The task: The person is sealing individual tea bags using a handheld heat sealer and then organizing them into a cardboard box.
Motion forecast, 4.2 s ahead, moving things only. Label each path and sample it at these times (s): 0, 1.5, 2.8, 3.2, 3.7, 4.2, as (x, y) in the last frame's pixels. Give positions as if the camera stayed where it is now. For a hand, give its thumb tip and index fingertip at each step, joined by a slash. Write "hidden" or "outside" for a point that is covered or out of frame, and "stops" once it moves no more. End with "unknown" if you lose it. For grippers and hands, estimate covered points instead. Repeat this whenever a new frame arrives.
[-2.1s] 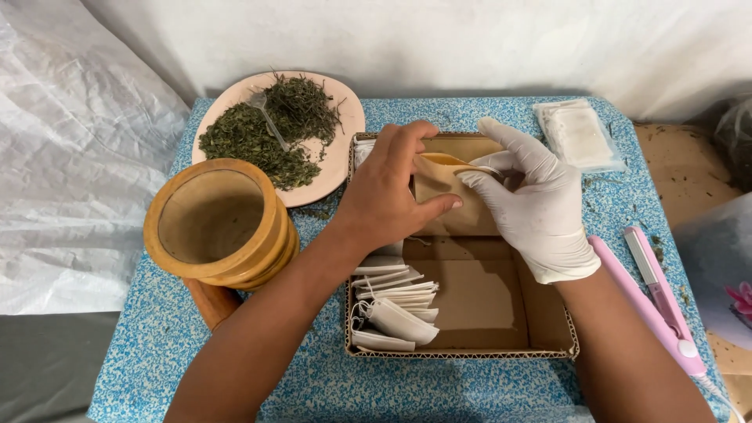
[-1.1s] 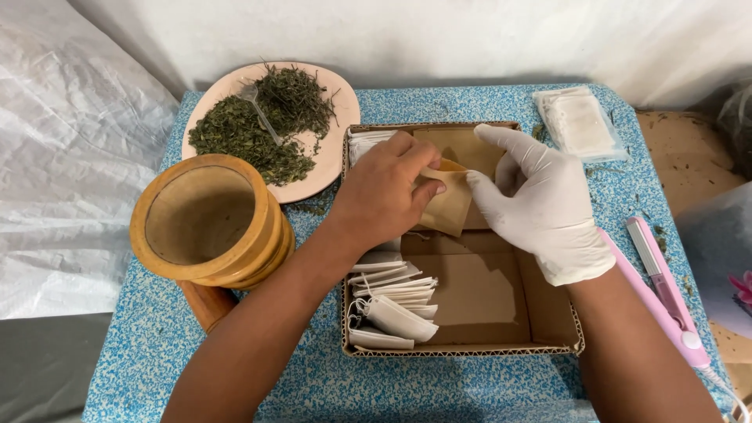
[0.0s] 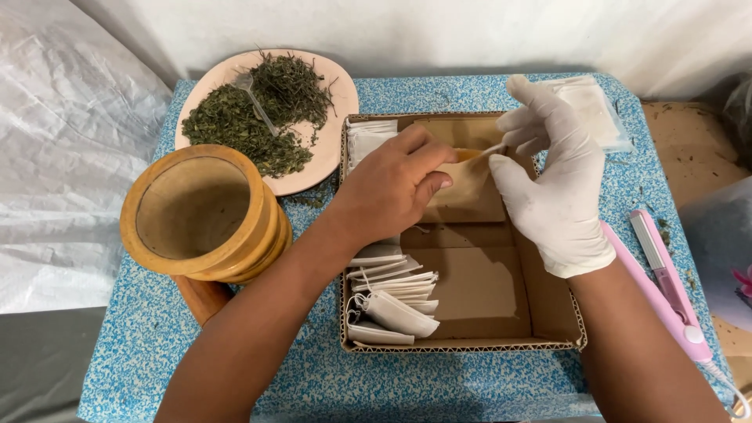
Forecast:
brown paper pouch: (463, 182) (454, 198) stops
left hand: (445, 176)/(450, 166) (451, 175)/(434, 171) (448, 197)/(457, 185) (447, 192)/(440, 178) (447, 200)/(441, 180) (452, 197)/(439, 179)
right hand: (505, 158)/(511, 87) (470, 167)/(477, 119) (475, 191)/(468, 107) (461, 181)/(462, 112) (469, 181)/(455, 118) (467, 178)/(459, 123)

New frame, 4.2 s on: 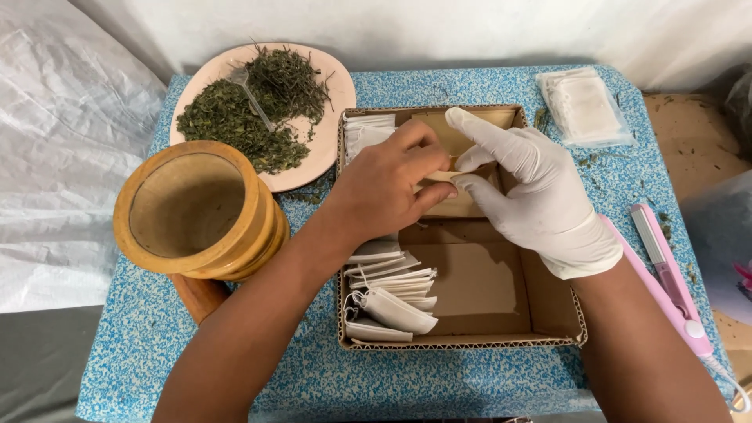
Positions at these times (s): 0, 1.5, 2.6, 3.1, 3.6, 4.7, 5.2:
brown paper pouch: (451, 196) (444, 153) (443, 156) (443, 156) (440, 163) (455, 180) (488, 179)
left hand: (451, 193)/(437, 175) (443, 163)/(435, 110) (431, 150)/(419, 87) (437, 146)/(424, 115) (439, 157)/(431, 128) (444, 168)/(442, 151) (443, 167)/(444, 129)
right hand: (466, 173)/(457, 117) (474, 145)/(467, 131) (468, 126)/(448, 102) (468, 123)/(447, 107) (450, 148)/(444, 122) (477, 160)/(468, 139) (508, 165)/(483, 143)

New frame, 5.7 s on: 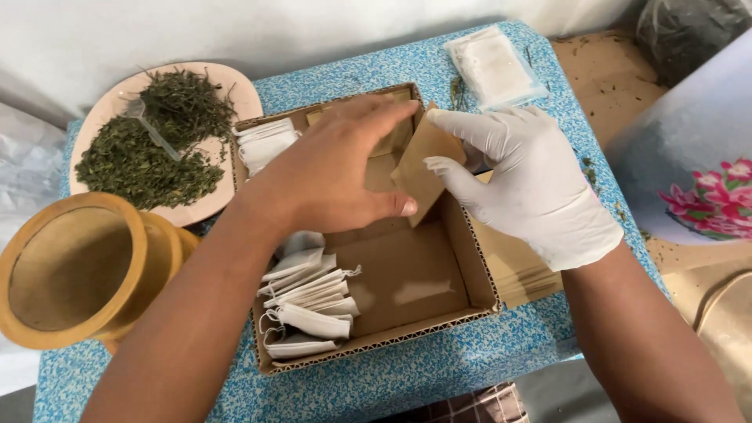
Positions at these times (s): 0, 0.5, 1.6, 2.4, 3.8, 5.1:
brown paper pouch: (428, 167) hidden hidden (393, 159) (348, 169) (341, 176)
pink handheld heat sealer: (580, 212) (580, 212) (617, 126) (388, 102) (349, 135) (351, 148)
left hand: (417, 213)/(416, 102) (601, 245)/(550, 152) (585, 233)/(594, 103) (417, 213)/(363, 130) (331, 165)/(323, 145) (334, 163)/(320, 134)
right hand: (438, 158)/(429, 122) (562, 177)/(575, 141) (574, 166)/(627, 93) (397, 139)/(372, 98) (374, 151)/(353, 105) (364, 163)/(341, 122)

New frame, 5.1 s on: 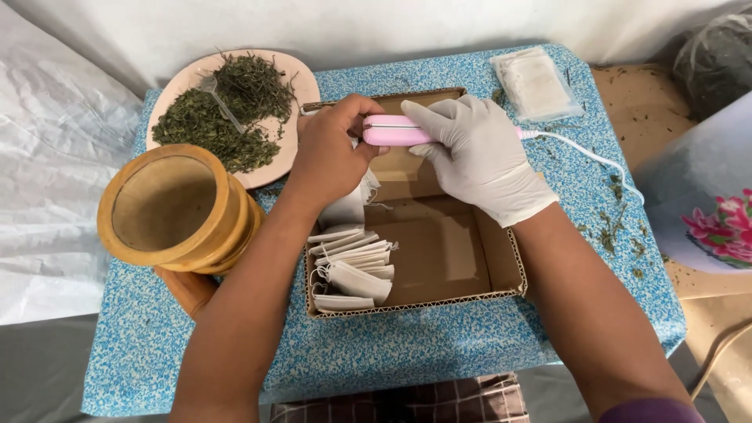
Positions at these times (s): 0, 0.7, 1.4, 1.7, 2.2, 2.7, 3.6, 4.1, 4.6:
left hand: (388, 145)/(382, 118) (391, 149)/(382, 121) (402, 138)/(393, 131) (397, 135)/(381, 130) (398, 135)/(382, 130) (398, 138)/(384, 128) (395, 148)/(387, 123) stops
right hand: (416, 148)/(403, 109) (417, 150)/(404, 112) (420, 150)/(414, 124) (414, 142)/(418, 98) (411, 145)/(411, 110) (412, 146)/(419, 122) (415, 136)/(430, 142) (414, 136)/(432, 143) (413, 136)/(426, 145)

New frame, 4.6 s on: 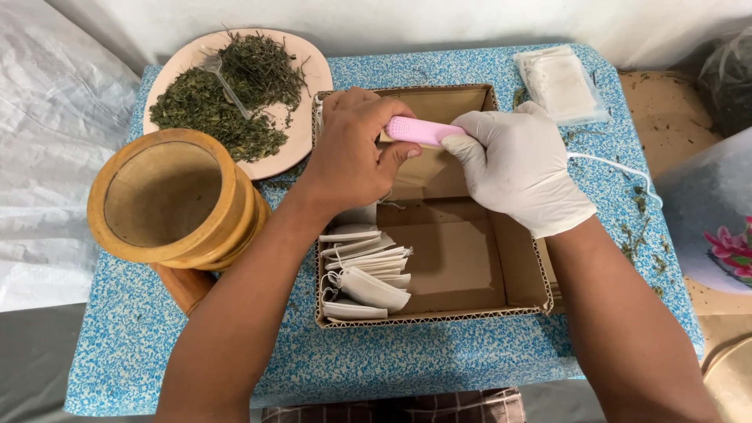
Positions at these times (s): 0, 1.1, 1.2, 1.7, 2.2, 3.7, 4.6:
brown paper pouch: (418, 159) (416, 154) (415, 155) (416, 158) (423, 128) (425, 134) (422, 160)
left hand: (421, 149)/(411, 125) (423, 159)/(407, 126) (422, 156)/(406, 125) (424, 166)/(411, 114) (413, 158)/(409, 105) (420, 164)/(415, 109) (434, 166)/(420, 122)
right hand: (441, 136)/(452, 147) (437, 136)/(447, 151) (438, 136)/(448, 150) (444, 137)/(458, 129) (447, 147)/(455, 114) (447, 149)/(452, 120) (451, 130)/(469, 155)

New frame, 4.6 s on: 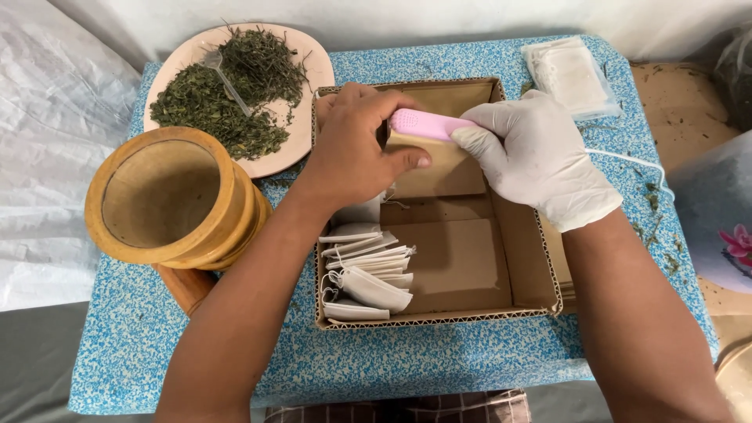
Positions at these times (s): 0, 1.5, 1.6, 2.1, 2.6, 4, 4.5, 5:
brown paper pouch: (425, 157) (432, 165) (431, 166) (433, 162) (439, 166) (545, 161) stops
pink handheld heat sealer: (441, 127) (434, 138) (433, 137) (442, 138) (451, 137) (609, 158) (676, 188) (720, 228)
left hand: (438, 164)/(423, 118) (447, 154)/(391, 133) (446, 157)/(392, 134) (434, 171)/(415, 136) (428, 174)/(424, 111) (522, 151)/(507, 82) (648, 188)/(676, 139) (714, 231)/(728, 189)
right hand: (456, 127)/(474, 153) (440, 135)/(467, 157) (440, 134)/(465, 157) (455, 137)/(491, 161) (462, 139)/(483, 146) (593, 178)/(638, 170) (637, 187)/(688, 199) (682, 233)/(748, 249)

